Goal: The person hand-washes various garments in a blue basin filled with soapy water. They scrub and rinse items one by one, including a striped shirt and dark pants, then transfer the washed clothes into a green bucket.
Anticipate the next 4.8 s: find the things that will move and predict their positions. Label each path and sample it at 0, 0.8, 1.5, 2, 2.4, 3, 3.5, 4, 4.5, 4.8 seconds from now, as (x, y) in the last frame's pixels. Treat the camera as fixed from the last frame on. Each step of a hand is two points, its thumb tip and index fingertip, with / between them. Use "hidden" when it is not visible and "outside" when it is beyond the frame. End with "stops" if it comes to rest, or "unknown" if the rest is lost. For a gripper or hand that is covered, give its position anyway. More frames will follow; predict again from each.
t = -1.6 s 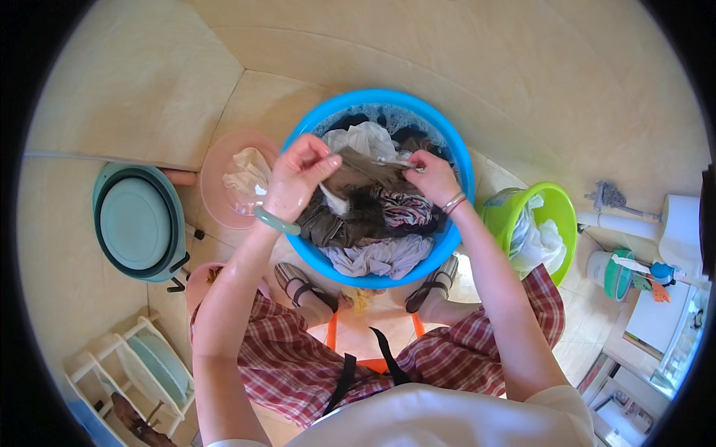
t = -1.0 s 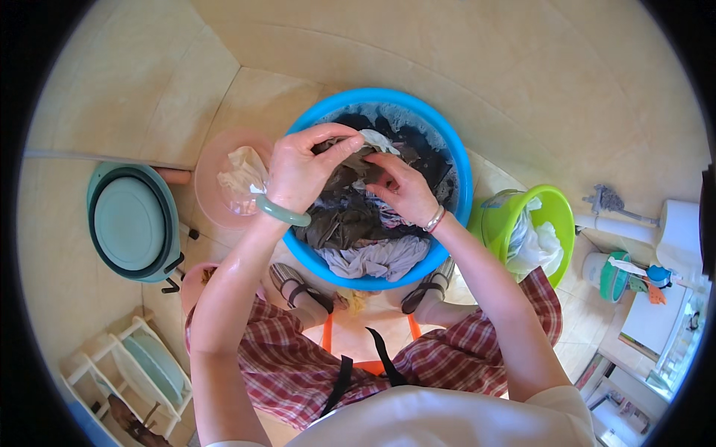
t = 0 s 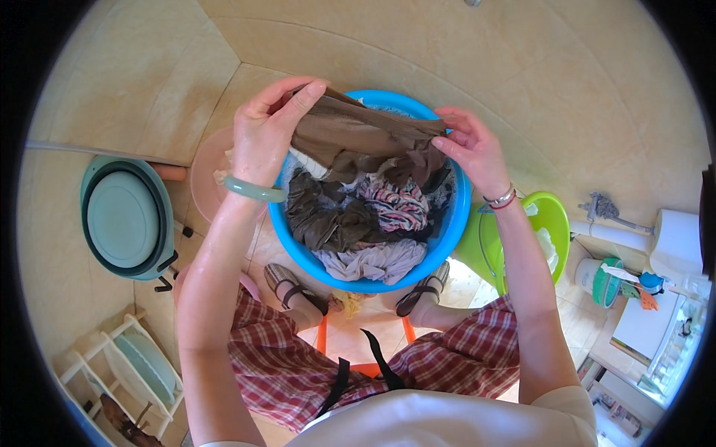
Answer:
brown and white garment: (364, 136) (360, 145) (370, 160) (375, 152) (358, 171) (349, 176) (388, 146) (411, 135) (388, 166) (387, 209)
left hand: (320, 91)/(321, 85) (321, 104)/(321, 100) (337, 119)/(337, 113) (320, 144)/(339, 123) (342, 184)/(361, 173) (347, 177)/(344, 163) (353, 121)/(356, 122) (406, 95)/(408, 89) (364, 172)/(368, 170) (360, 163)/(386, 160)
right hand: (438, 139)/(441, 119) (430, 152)/(432, 146) (403, 162)/(407, 165) (426, 139)/(430, 125) (378, 175)/(380, 162) (374, 162)/(368, 152) (422, 133)/(417, 122) (438, 118)/(436, 92) (412, 185)/(407, 174) (421, 282)/(427, 273)

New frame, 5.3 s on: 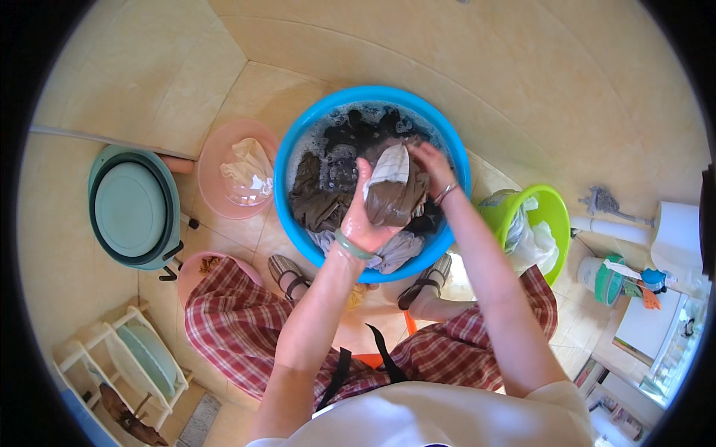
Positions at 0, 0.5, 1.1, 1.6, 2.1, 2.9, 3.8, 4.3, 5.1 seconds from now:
brown and white garment: (394, 188) (407, 193) (402, 196) (408, 203) (396, 195) (395, 188) (395, 198) (389, 206) (397, 196)
left hand: (362, 163)/(405, 167) (387, 195)/(419, 190) (405, 197)/(424, 207) (393, 189)/(440, 193) (373, 177)/(376, 166) (399, 180)/(384, 178) (417, 258)/(422, 246) (401, 245)/(408, 236) (365, 171)/(381, 176)
right hand: (413, 146)/(409, 144) (408, 145)/(388, 138) (390, 159)/(403, 115) (456, 162)/(430, 153) (415, 162)/(395, 149) (449, 156)/(422, 169) (366, 164)/(386, 188) (356, 168)/(371, 194) (458, 162)/(455, 164)

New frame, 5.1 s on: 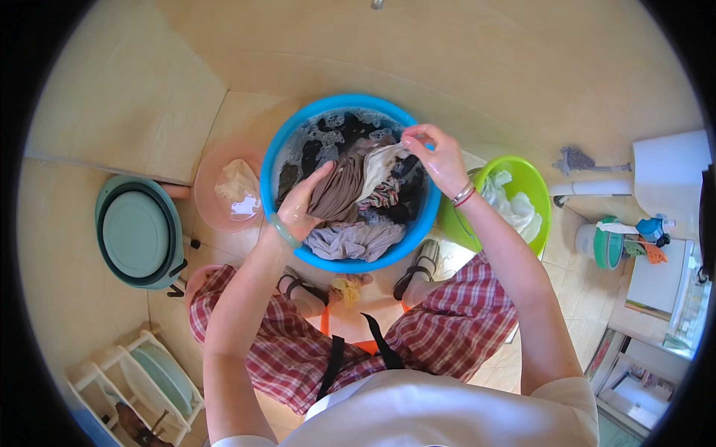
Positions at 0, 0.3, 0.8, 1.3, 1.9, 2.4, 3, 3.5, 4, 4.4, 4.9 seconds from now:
brown and white garment: (352, 179) (399, 161) (530, 193) (506, 183) stops
pink striped garment: (383, 193) (383, 193) (383, 193) (363, 170) (360, 166) (338, 148) (319, 159) (333, 160) (323, 156) (330, 153) (341, 162)
left hand: (325, 164)/(341, 167) (367, 144)/(375, 152) (513, 183)/(509, 185) (374, 187)/(378, 181) (345, 201)/(345, 194) (318, 141)/(355, 143) (323, 161)/(338, 160) (314, 167)/(312, 167) (322, 149)/(337, 152) (328, 156)/(343, 154) (320, 165)/(321, 167)
right hand: (403, 141)/(405, 145) (428, 157)/(423, 155) (546, 173)/(541, 183) (454, 174)/(451, 168) (356, 184)/(361, 177) (334, 198)/(334, 185) (311, 178)/(319, 165) (362, 168)/(370, 157) (324, 197)/(324, 182) (306, 186)/(309, 174) (366, 148)/(370, 152)

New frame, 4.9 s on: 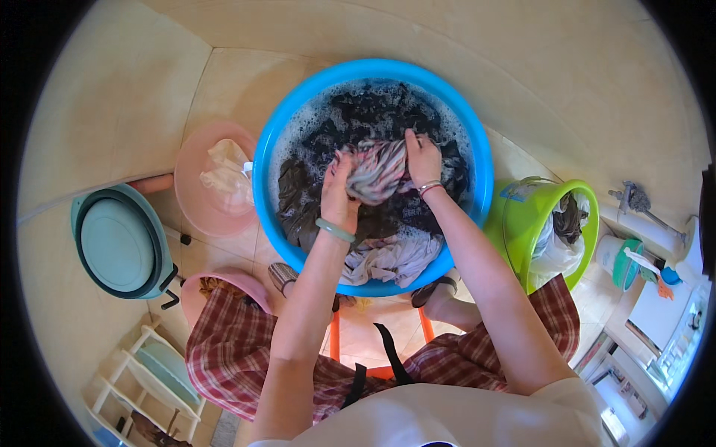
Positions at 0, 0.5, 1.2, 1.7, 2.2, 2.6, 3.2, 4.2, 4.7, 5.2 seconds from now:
pink striped garment: (377, 169) (363, 165) (350, 175) (355, 150) (368, 192) (388, 188) (406, 215) (419, 211) (434, 197) (447, 251)
left hand: (342, 159)/(342, 156) (348, 146)/(346, 140) (343, 153)/(350, 143) (326, 157)/(308, 151) (342, 158)/(359, 146) (373, 187)/(400, 178) (415, 201)/(405, 190) (380, 181)/(391, 167) (437, 192)/(414, 172) (458, 283)/(480, 287)
right hand: (404, 135)/(407, 138) (364, 172)/(370, 162) (350, 172)/(354, 169) (390, 169)/(397, 146) (385, 230)/(374, 211) (429, 151)/(408, 140) (399, 157)/(393, 135) (439, 169)/(445, 155) (479, 146)/(453, 150) (445, 160)/(412, 214)

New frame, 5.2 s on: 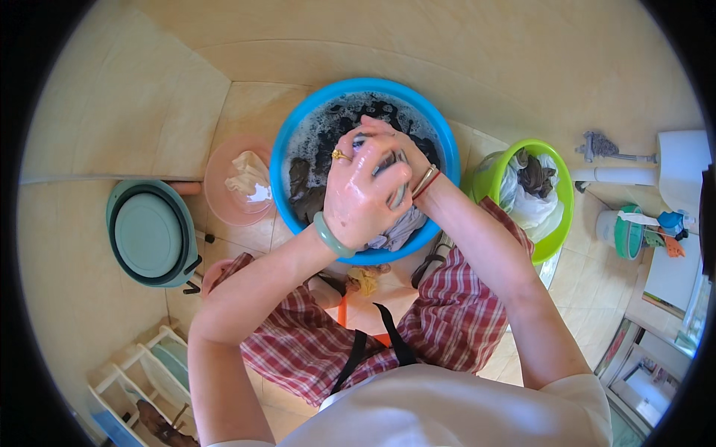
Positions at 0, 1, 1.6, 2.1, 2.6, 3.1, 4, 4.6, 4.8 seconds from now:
pink striped garment: (380, 162) (371, 204) (370, 162) (359, 154) (480, 154) (584, 195) (513, 183) stops
black garment: (364, 112) (364, 112) (364, 112) (364, 112) (364, 112) (364, 112) (365, 146) (354, 131) (360, 115)
left hand: (397, 188)/(402, 176) (388, 250)/(398, 238) (326, 157)/(339, 158) (302, 135)/(333, 126) (428, 124)/(432, 103) (577, 174)/(564, 165) (353, 182)/(351, 175) (350, 176)/(351, 171) (349, 169)/(349, 163)
right hand: (374, 114)/(352, 140) (336, 171)/(348, 186) (401, 113)/(384, 126) (410, 145)/(402, 137) (515, 154)/(510, 128) (601, 186)/(601, 182) (370, 139)/(367, 108) (374, 124)/(372, 125) (386, 89)/(380, 87)

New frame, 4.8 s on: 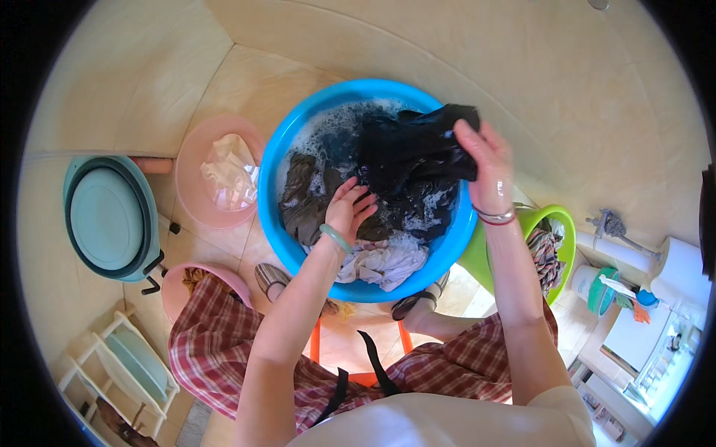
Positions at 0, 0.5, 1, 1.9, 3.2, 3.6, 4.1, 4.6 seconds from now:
black garment: (416, 148) (426, 212) (364, 168) (361, 165) (344, 155) (355, 155) (366, 151) (353, 154)
left hand: (358, 188)/(355, 178) (371, 151)/(375, 153) (328, 177)/(311, 161) (344, 146)/(365, 136) (319, 142)/(352, 142) (341, 140)/(366, 141) (340, 152)/(348, 149) (331, 147)/(343, 151)
right hand: (461, 126)/(449, 117) (478, 138)/(463, 128) (408, 171)/(422, 148) (331, 253)/(325, 238) (340, 200)/(342, 189) (305, 224)/(310, 206) (395, 139)/(396, 146) (365, 153)/(369, 150)

